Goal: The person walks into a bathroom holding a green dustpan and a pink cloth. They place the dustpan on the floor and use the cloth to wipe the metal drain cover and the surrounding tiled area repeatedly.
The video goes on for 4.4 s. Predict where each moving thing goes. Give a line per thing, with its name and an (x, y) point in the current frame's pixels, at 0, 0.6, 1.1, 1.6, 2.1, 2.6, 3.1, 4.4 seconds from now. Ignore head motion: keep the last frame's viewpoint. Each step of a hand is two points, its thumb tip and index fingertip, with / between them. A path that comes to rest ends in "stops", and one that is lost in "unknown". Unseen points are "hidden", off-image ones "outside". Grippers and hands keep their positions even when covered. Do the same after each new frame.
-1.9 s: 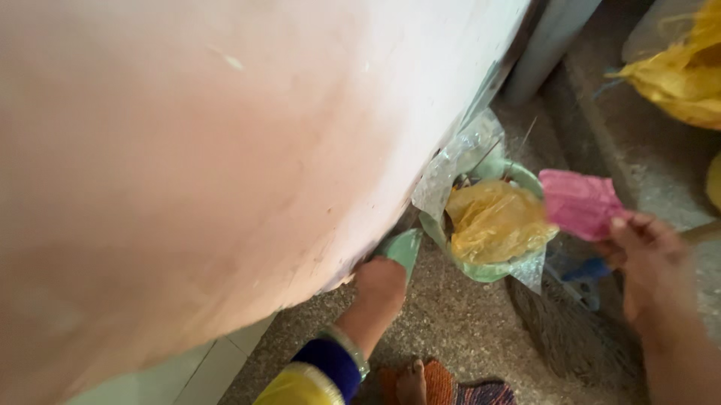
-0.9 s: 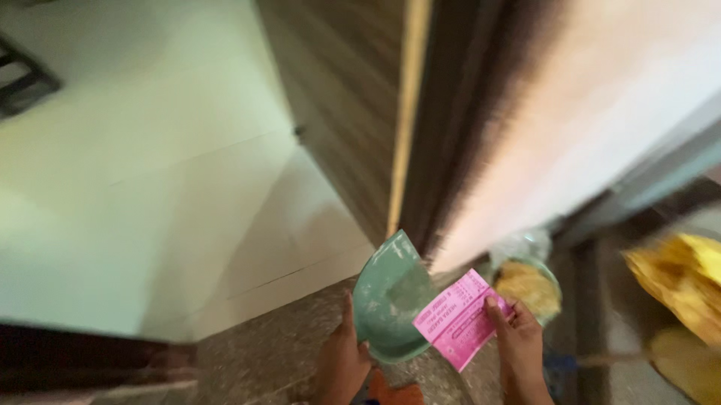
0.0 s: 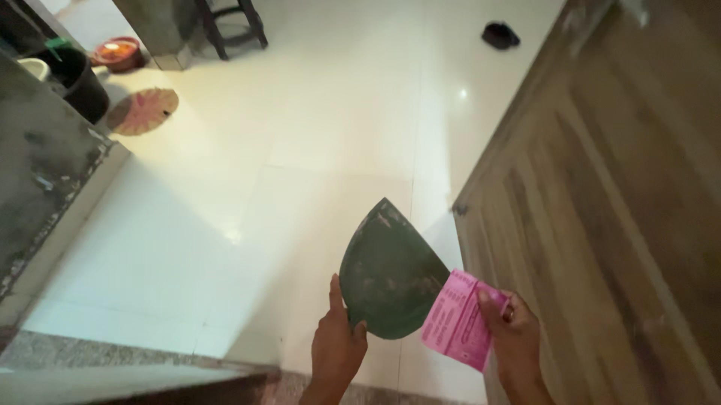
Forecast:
green plastic dustpan: (389, 273) (352, 240) (282, 249) (239, 149) (210, 122) (171, 105) (124, 59) (106, 28)
pink printed paper-like cloth: (464, 320) (436, 258) (368, 200) (311, 133) (268, 107) (215, 80) (190, 60) (142, 19)
left hand: (361, 326)/(327, 277) (335, 288)/(295, 263) (278, 301)/(237, 295) (239, 193)/(197, 184) (214, 158)/(177, 150) (180, 135)/(147, 130) (131, 89)/(94, 78) (104, 53)/(80, 43)
right hand: (484, 298)/(483, 297) (440, 242)/(436, 236) (365, 183)/(359, 180) (308, 113)/(303, 112) (258, 90)/(256, 90) (203, 65)/(200, 69) (182, 44)/(182, 47) (135, 3)/(136, 4)

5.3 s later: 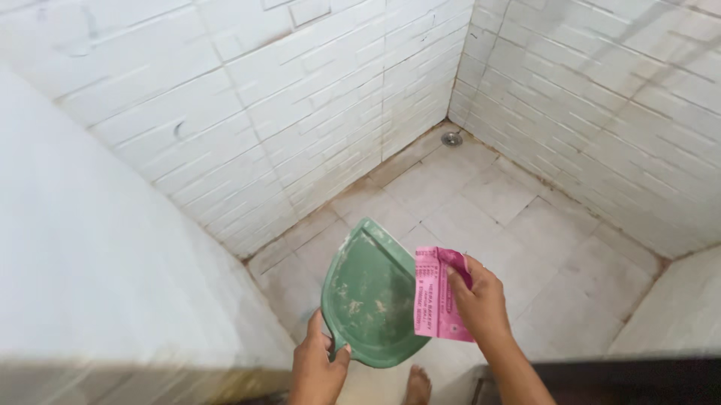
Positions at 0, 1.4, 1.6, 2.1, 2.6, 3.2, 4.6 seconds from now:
green plastic dustpan: (371, 296) (405, 203) (419, 186) (436, 175) (439, 165) (435, 180) (438, 146)
pink printed paper-like cloth: (443, 294) (477, 221) (492, 216) (500, 179) (490, 172) (496, 190) (509, 165)
left hand: (347, 347)/(325, 303) (377, 233)/(366, 207) (390, 211)/(381, 188) (415, 202)/(398, 179) (427, 191)/(411, 173) (418, 206)/(400, 189) (429, 167)/(408, 149)
right hand: (450, 269)/(447, 259) (487, 203)/(482, 199) (503, 198)/(501, 192) (508, 162)/(503, 159) (493, 156)/(488, 153) (502, 174)/(499, 174) (504, 154)/(503, 154)

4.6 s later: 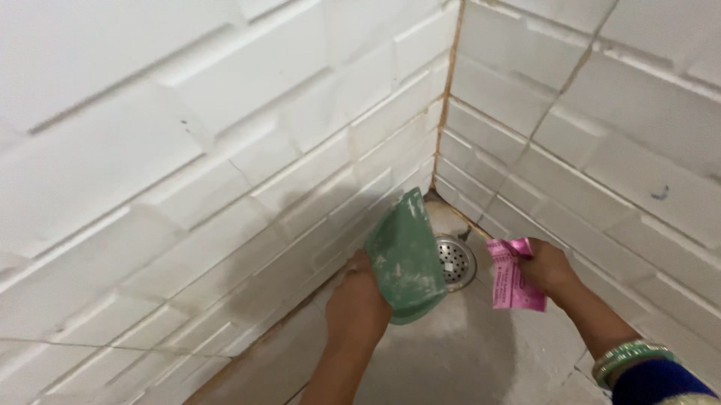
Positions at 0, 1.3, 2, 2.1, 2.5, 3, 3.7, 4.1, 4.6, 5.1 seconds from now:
green plastic dustpan: (406, 259) (386, 281) (379, 267) (378, 269) (378, 272) (375, 275) (377, 274) (379, 273) (369, 276) (368, 275)
pink printed paper-like cloth: (515, 275) (492, 309) (471, 293) (487, 282) (496, 268) (492, 244) (485, 300) (467, 280) (485, 302) (469, 290)
left hand: (376, 296)/(354, 243) (355, 321)/(342, 276) (356, 311)/(338, 266) (354, 311)/(337, 264) (353, 315)/(336, 268) (349, 315)/(329, 269) (349, 313)/(333, 270) (352, 310)/(337, 269) (342, 315)/(325, 271) (340, 312)/(325, 272)
right hand: (514, 256)/(514, 251) (504, 302)/(512, 293) (481, 282)/(483, 274) (498, 268)/(503, 260) (502, 278)/(507, 276) (493, 248)/(497, 250) (481, 269)/(490, 275) (478, 268)/(481, 258) (482, 292)/(487, 284) (472, 294)/(468, 287)

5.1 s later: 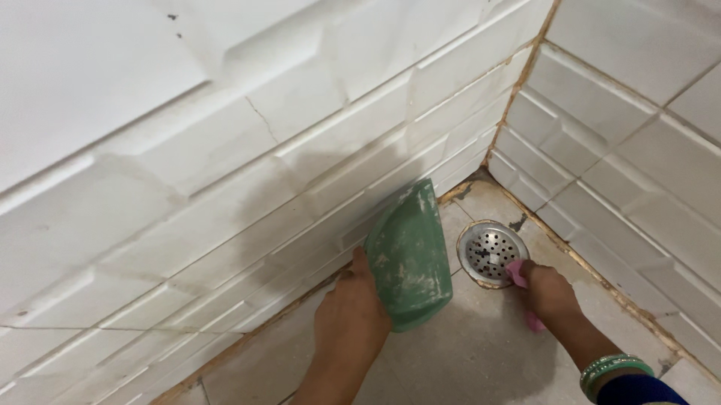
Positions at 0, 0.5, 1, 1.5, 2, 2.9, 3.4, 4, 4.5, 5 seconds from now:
pink printed paper-like cloth: (520, 281) (542, 267) (520, 286) (535, 271) (534, 238) (507, 241) (480, 237) (481, 241) (481, 237) (488, 234)
right hand: (524, 287)/(518, 277) (538, 259)/(548, 245) (523, 275)/(533, 263) (535, 267)/(545, 249) (542, 238)/(538, 237) (506, 236)/(507, 228) (493, 251)/(484, 233) (490, 256)/(477, 247) (497, 253)/(484, 239) (499, 249)/(484, 240)

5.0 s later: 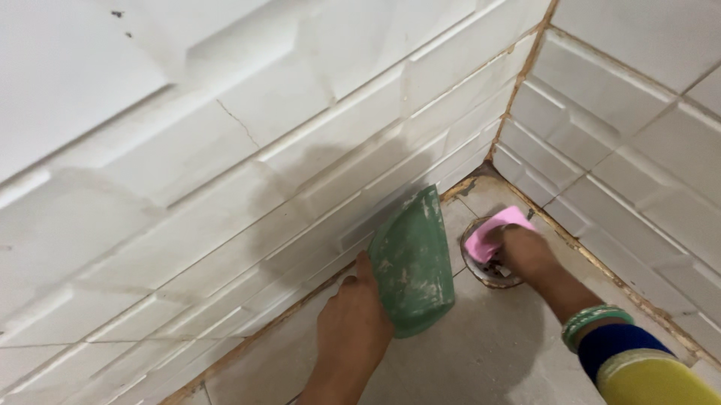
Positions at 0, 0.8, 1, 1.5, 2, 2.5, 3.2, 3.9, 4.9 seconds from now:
green plastic dustpan: (411, 264) (410, 267) (409, 266) (407, 266) (409, 265) (410, 266) (418, 270) (417, 272) (420, 284)
pink printed paper-like cloth: (492, 233) (478, 240) (490, 244) (500, 223) (502, 242) (497, 254) (504, 238) (486, 239) (494, 243)
left hand: (373, 311)/(357, 254) (372, 313)/(356, 256) (369, 311)/(354, 255) (369, 312)/(355, 257) (369, 311)/(354, 253) (371, 316)/(357, 256) (375, 316)/(361, 255) (374, 317)/(360, 258) (378, 320)/(367, 286)
right hand: (505, 248)/(489, 239) (492, 252)/(485, 242) (490, 269)/(485, 256) (516, 245)/(515, 233) (517, 256)/(516, 252) (511, 265)/(512, 258) (513, 256)/(506, 250) (506, 258)/(495, 246) (503, 257)/(499, 251)

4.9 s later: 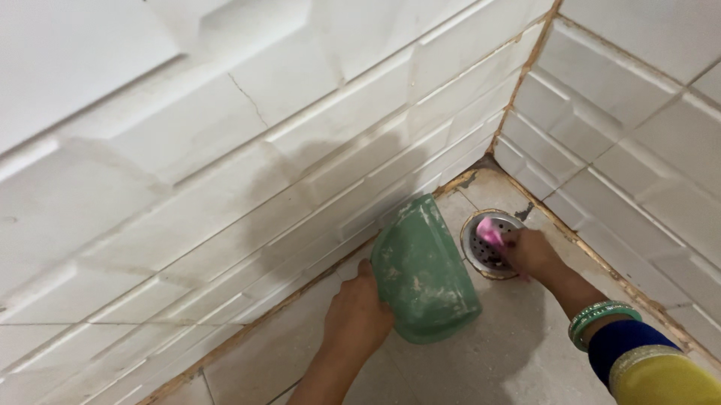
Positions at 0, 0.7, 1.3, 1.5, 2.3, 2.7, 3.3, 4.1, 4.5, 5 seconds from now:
green plastic dustpan: (421, 272) (435, 280) (434, 284) (434, 287) (430, 290) (430, 291) (433, 293) (445, 303) (453, 306) (452, 306)
pink printed paper-like cloth: (492, 235) (488, 235) (484, 242) (482, 248) (486, 254) (490, 253) (492, 254) (482, 252) stops
left hand: (379, 307)/(369, 274) (394, 307)/(389, 292) (393, 310)/(390, 296) (393, 310)/(390, 296) (388, 318)/(388, 305) (389, 317)/(388, 305) (393, 317)/(392, 310) (401, 328)/(402, 318) (411, 334)/(409, 318) (409, 332)/(408, 320)
right hand: (502, 249)/(497, 243) (506, 252)/(495, 242) (497, 261)/(495, 254) (488, 274)/(494, 263) (497, 276)/(495, 272) (503, 278)/(492, 273) (502, 279)/(489, 270) (494, 266)/(488, 253) (495, 261)/(491, 252) (488, 273)/(483, 264)

